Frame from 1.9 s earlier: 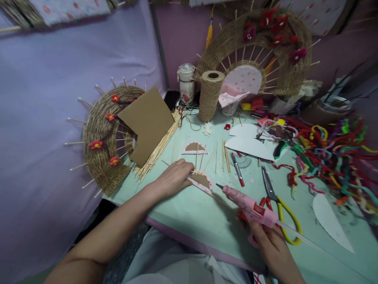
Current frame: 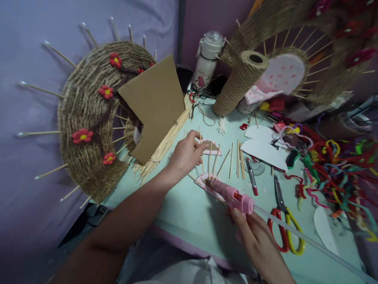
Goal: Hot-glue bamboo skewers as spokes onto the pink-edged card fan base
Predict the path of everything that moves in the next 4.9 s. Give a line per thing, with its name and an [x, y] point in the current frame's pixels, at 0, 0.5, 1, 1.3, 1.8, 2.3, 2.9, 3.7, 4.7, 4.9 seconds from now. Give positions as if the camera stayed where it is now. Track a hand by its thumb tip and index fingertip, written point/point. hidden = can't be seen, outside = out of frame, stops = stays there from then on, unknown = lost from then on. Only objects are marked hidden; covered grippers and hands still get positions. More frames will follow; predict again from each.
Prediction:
pink hot glue gun: [232, 196] [231, 197] [230, 195] [230, 193] [232, 192] [241, 203] [250, 209] [254, 211] stops
left hand: [206, 144]/[202, 141] [207, 143]/[202, 140] [206, 143]/[202, 140] [207, 144]/[202, 140] [207, 144]/[202, 141] [205, 149]/[203, 144] [208, 154]/[201, 139] [209, 155]/[202, 144] [204, 169]/[206, 158] [204, 168]/[206, 158]
right hand: [232, 207]/[230, 222] [230, 208]/[230, 223] [229, 204]/[229, 221] [229, 203]/[232, 224] [229, 202]/[232, 220] [239, 216]/[239, 233] [251, 225]/[237, 228] [256, 225]/[241, 228] [257, 226]/[241, 225] [257, 225]/[242, 228]

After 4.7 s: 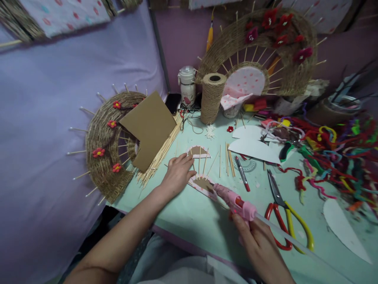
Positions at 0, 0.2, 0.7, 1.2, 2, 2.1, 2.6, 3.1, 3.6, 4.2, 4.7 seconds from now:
left hand: [194, 171]/[196, 162] [194, 171]/[196, 162] [194, 170]/[197, 163] [195, 171]/[197, 166] [195, 170]/[196, 169] [195, 170]/[196, 169] [195, 170]/[196, 169] [197, 172]/[196, 170] [195, 169]/[198, 163] [172, 155]/[172, 154] [179, 153]/[177, 154]
right hand: [233, 213]/[227, 218] [233, 212]/[229, 221] [233, 212]/[228, 218] [234, 212]/[227, 212] [235, 213]/[230, 221] [235, 214]/[229, 219] [236, 216]/[233, 229] [236, 216]/[229, 220] [237, 218]/[229, 217] [235, 221]/[228, 216] [235, 222]/[229, 219]

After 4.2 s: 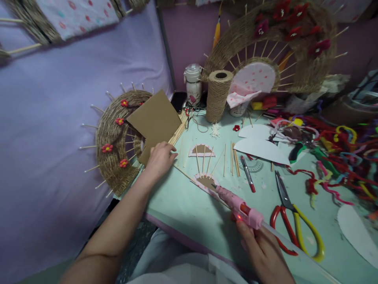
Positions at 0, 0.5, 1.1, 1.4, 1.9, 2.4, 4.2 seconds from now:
pink hot glue gun: [239, 207] [240, 208] [232, 204] [224, 198] [220, 195] [218, 194] hidden
thin bamboo skewer: [184, 155] [185, 156] [187, 158] [191, 157] [190, 159] stops
left hand: [176, 152]/[176, 152] [183, 151]/[182, 152] [185, 149]/[186, 147] [188, 149]/[188, 139] [187, 149]/[183, 135] stops
right hand: [238, 221]/[231, 216] [238, 222]/[232, 219] [230, 217]/[226, 209] [221, 209]/[220, 212] [214, 205]/[218, 214] [212, 204]/[217, 213] unknown

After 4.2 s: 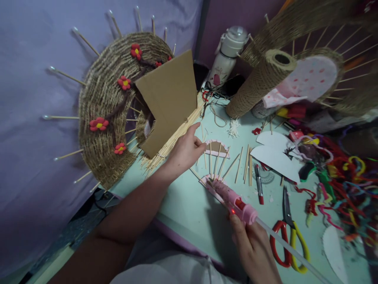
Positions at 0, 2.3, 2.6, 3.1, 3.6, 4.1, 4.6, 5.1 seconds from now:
pink hot glue gun: hidden hidden [244, 213] [246, 216] [248, 218] [250, 220] stops
thin bamboo skewer: [204, 159] [205, 169] [205, 161] [204, 155] [205, 154] [206, 162] [205, 157] [206, 156]
left hand: [204, 145]/[200, 123] [206, 158]/[206, 149] [201, 160]/[204, 155] [208, 163]/[207, 156] [210, 164]/[208, 162] [204, 156]/[203, 158] [208, 166]/[206, 164] [208, 174]/[208, 170]

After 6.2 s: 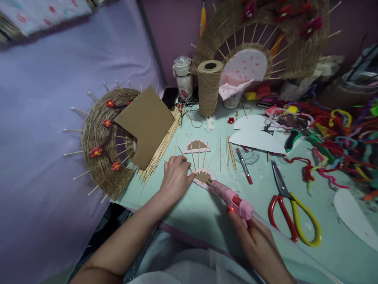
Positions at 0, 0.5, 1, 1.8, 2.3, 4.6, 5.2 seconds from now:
pink hot glue gun: [233, 200] [234, 199] [237, 200] [239, 200] [239, 199] hidden [222, 192]
thin bamboo skewer: [184, 158] [186, 158] [186, 157] [191, 152] [193, 151] [194, 154] [192, 153]
left hand: [192, 172]/[192, 167] [193, 175]/[190, 163] [193, 181]/[193, 163] [196, 175]/[199, 162] [195, 176]/[197, 164] [188, 166]/[188, 170] [193, 175]/[199, 167]
right hand: [231, 212]/[227, 217] [232, 213]/[226, 211] [236, 213]/[229, 211] [237, 213]/[232, 213] [236, 211]/[230, 206] unknown

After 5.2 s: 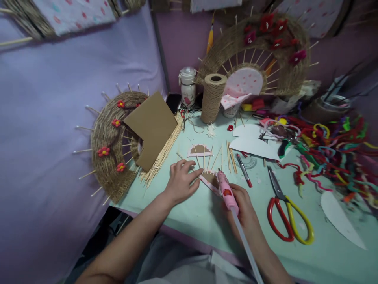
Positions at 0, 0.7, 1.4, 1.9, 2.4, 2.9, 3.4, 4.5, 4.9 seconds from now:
pink hot glue gun: [227, 193] [230, 196] [232, 197] stops
left hand: [197, 178]/[203, 170] [200, 178]/[201, 169] [200, 178]/[201, 169] [201, 178]/[202, 169] [200, 180]/[200, 164] [201, 180]/[202, 165] [205, 177]/[205, 166] [201, 177]/[204, 170] [202, 178]/[204, 170]
right hand: [223, 200]/[223, 192] [225, 204]/[226, 195] [226, 205]/[227, 196] [226, 206]/[227, 196] stops

